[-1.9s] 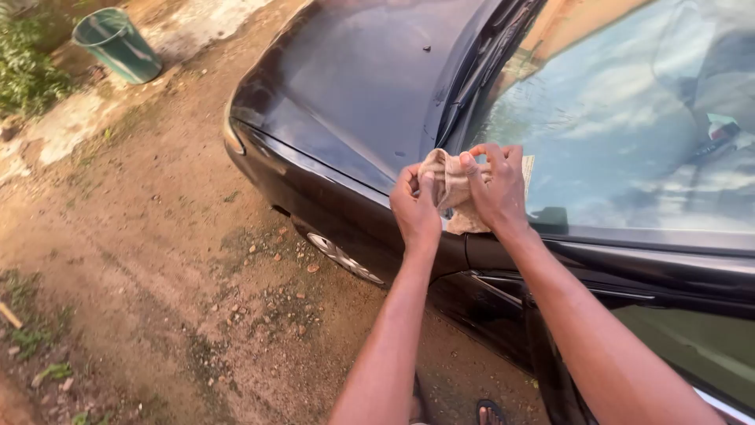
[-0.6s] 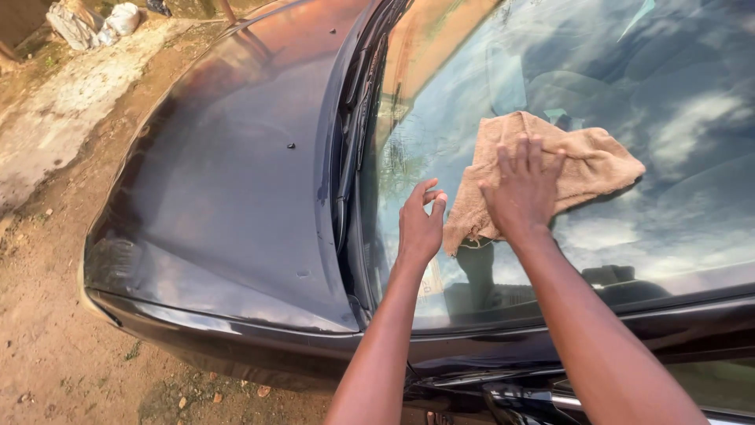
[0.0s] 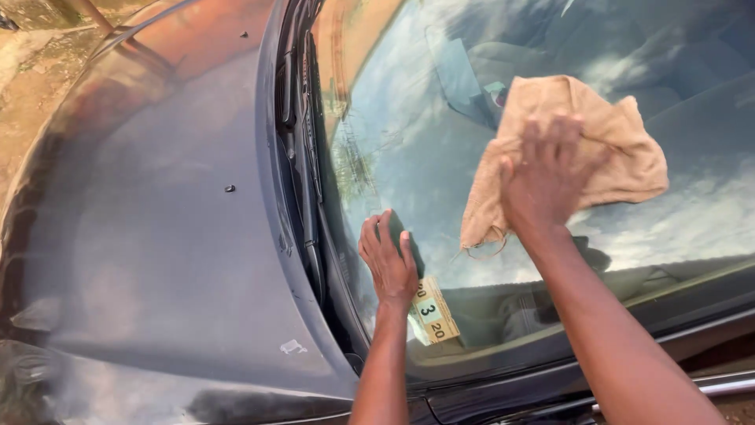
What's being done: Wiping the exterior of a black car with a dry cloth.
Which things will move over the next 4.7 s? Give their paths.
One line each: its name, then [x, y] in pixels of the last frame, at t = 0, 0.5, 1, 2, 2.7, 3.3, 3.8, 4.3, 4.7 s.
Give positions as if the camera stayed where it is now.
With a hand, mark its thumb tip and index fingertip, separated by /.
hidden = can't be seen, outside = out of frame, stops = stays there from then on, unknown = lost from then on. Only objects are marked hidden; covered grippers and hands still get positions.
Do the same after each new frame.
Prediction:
beige cloth: [564, 151] [407, 183] [574, 118] outside [334, 332] [282, 301] [270, 241] [261, 182] [265, 154]
left hand: [405, 234]/[388, 211] [401, 230]/[374, 206] [532, 191]/[540, 150] [611, 276]/[629, 247] [260, 363]/[244, 327] [202, 304]/[191, 301] [202, 273]/[183, 263] [235, 187]/[223, 170] [233, 161]/[223, 147]
right hand: [505, 159]/[533, 117] [386, 204]/[380, 175] [535, 134]/[562, 88] [670, 222]/[749, 178] [318, 337]/[314, 306] [246, 313]/[243, 277] [237, 247]/[245, 209] [241, 189]/[250, 156] [243, 162]/[250, 130]

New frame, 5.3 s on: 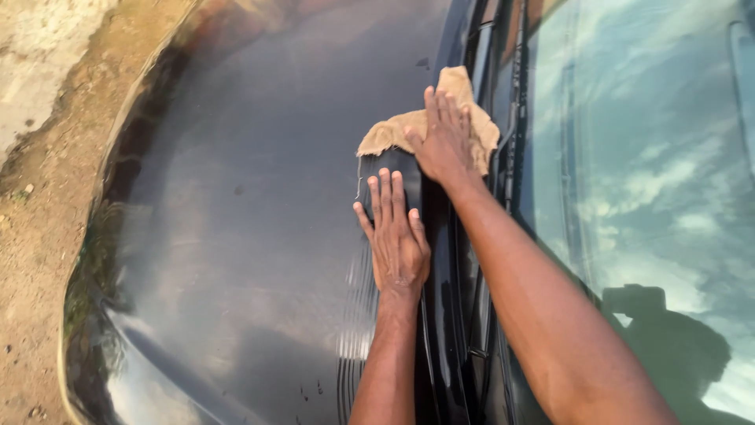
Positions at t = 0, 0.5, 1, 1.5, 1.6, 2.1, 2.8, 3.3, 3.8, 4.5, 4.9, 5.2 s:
beige cloth: [439, 128] [430, 204] [420, 290] [402, 395] [394, 403] [372, 347] [304, 291] [258, 328] [262, 391] outside outside outside
left hand: [413, 208]/[393, 172] [403, 237]/[403, 208] [390, 337]/[389, 321] outside outside [216, 407]/[187, 375] [211, 407]/[179, 372] [198, 411]/[173, 376] [204, 408]/[197, 391] outside outside outside
right hand: [410, 129]/[436, 86] [411, 236]/[415, 191] [398, 332]/[397, 286] [396, 420]/[395, 365] [386, 411]/[410, 356] [322, 342]/[375, 307] [258, 295]/[294, 258] [218, 361]/[234, 306] outside/[239, 376] outside outside outside

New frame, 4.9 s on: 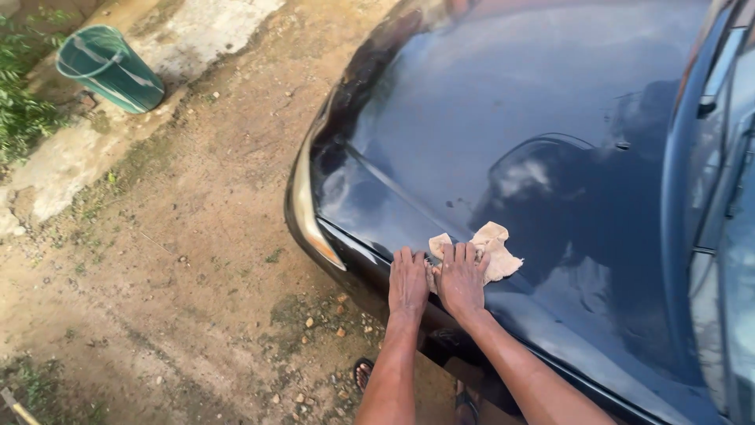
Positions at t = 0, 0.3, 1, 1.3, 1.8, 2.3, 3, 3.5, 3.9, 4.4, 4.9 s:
beige cloth: [478, 254] [362, 250] [227, 174] [201, 155] [169, 107] [190, 62] [225, 6] outside outside outside outside
left hand: [424, 268]/[420, 254] [325, 236]/[324, 236] [176, 175]/[178, 171] [159, 153]/[159, 150] [137, 99]/[139, 97] [154, 44]/[159, 47] outside outside outside outside outside
right hand: [433, 270]/[445, 248] [374, 228]/[372, 223] [267, 132]/[262, 128] [221, 124]/[228, 116] [198, 82]/[200, 74] [225, 52]/[228, 46] outside outside outside outside outside

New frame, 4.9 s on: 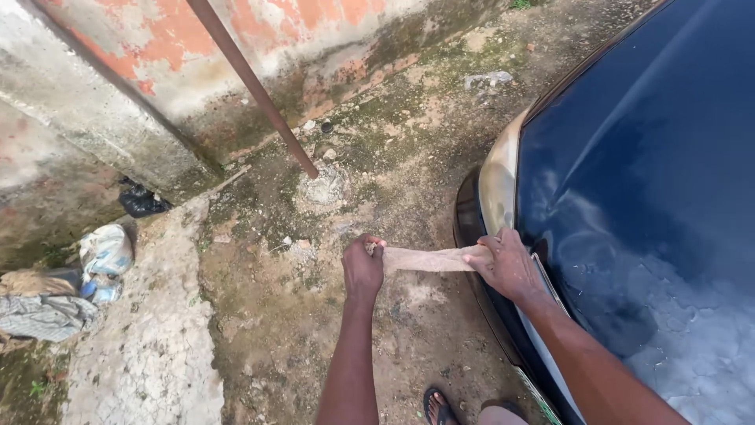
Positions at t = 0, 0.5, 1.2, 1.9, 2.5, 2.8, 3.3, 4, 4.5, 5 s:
beige cloth: [429, 259] [442, 198] [458, 101] [485, 44] [606, 4] [628, 18] [646, 23] [669, 12] [693, 10] [699, 14]
left hand: [381, 244]/[379, 243] [388, 183]/[389, 169] [413, 89]/[425, 85] [451, 26]/[464, 25] outside outside outside outside outside outside
right hand: [471, 259]/[483, 242] [482, 177]/[489, 176] [496, 89]/[504, 89] [527, 34]/[529, 48] outside [636, 27]/[662, 34] [648, 11]/[679, 16] [680, 4]/[710, 8] outside/[739, 1] [704, 2]/[737, 3]

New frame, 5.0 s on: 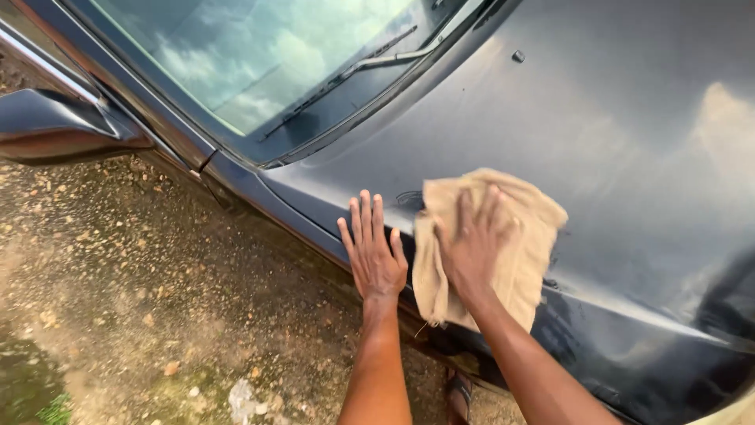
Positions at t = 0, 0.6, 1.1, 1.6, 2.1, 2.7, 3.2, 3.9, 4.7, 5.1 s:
beige cloth: [486, 250] [459, 236] [437, 209] [390, 169] [391, 170] [422, 195] [415, 185] [367, 197] [301, 180] [313, 185]
left hand: [395, 226]/[373, 194] [403, 228]/[374, 196] [402, 228]/[371, 194] [402, 226]/[365, 191] [397, 223]/[359, 192] [394, 226]/[364, 193] [392, 233]/[365, 191] [303, 204]/[278, 180] [221, 148]/[206, 121] [256, 156]/[249, 135]
right hand: [423, 240]/[444, 201] [415, 228]/[432, 192] [387, 225]/[385, 190] [352, 199]/[334, 172] [349, 192]/[331, 166] [398, 197]/[398, 158] [380, 196]/[375, 161] [315, 207]/[315, 173] [256, 190]/[256, 159] [280, 197]/[279, 162]

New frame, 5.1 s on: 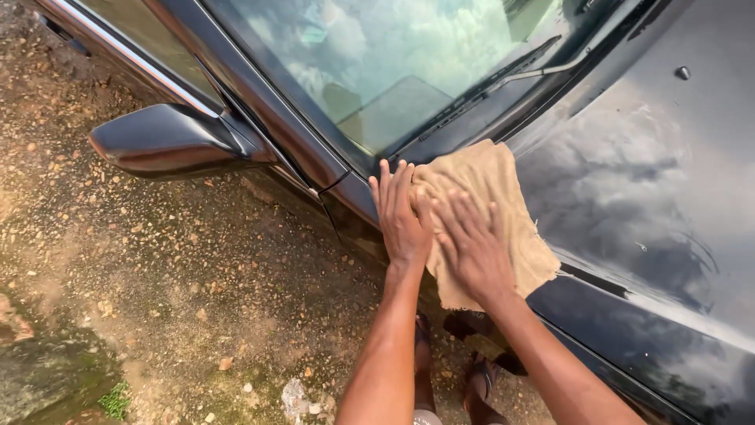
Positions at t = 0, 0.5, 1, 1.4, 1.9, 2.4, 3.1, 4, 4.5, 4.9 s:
beige cloth: [481, 224] [531, 243] [553, 235] [547, 194] [538, 192] [563, 173] [559, 153] [563, 147] [545, 161] [572, 136]
left hand: [417, 190]/[408, 165] [460, 205]/[456, 182] [474, 194]/[457, 162] [475, 195]/[462, 159] [480, 202]/[465, 164] [492, 181]/[470, 147] [491, 179]/[469, 141] stops
right hand: [439, 234]/[439, 196] [502, 229]/[522, 200] [520, 220]/[540, 185] [495, 187]/[496, 154] [493, 197]/[493, 157] [520, 164]/[527, 133] [501, 140]/[502, 119] [501, 137]/[502, 122] [496, 151]/[492, 137] [534, 119]/[535, 100]

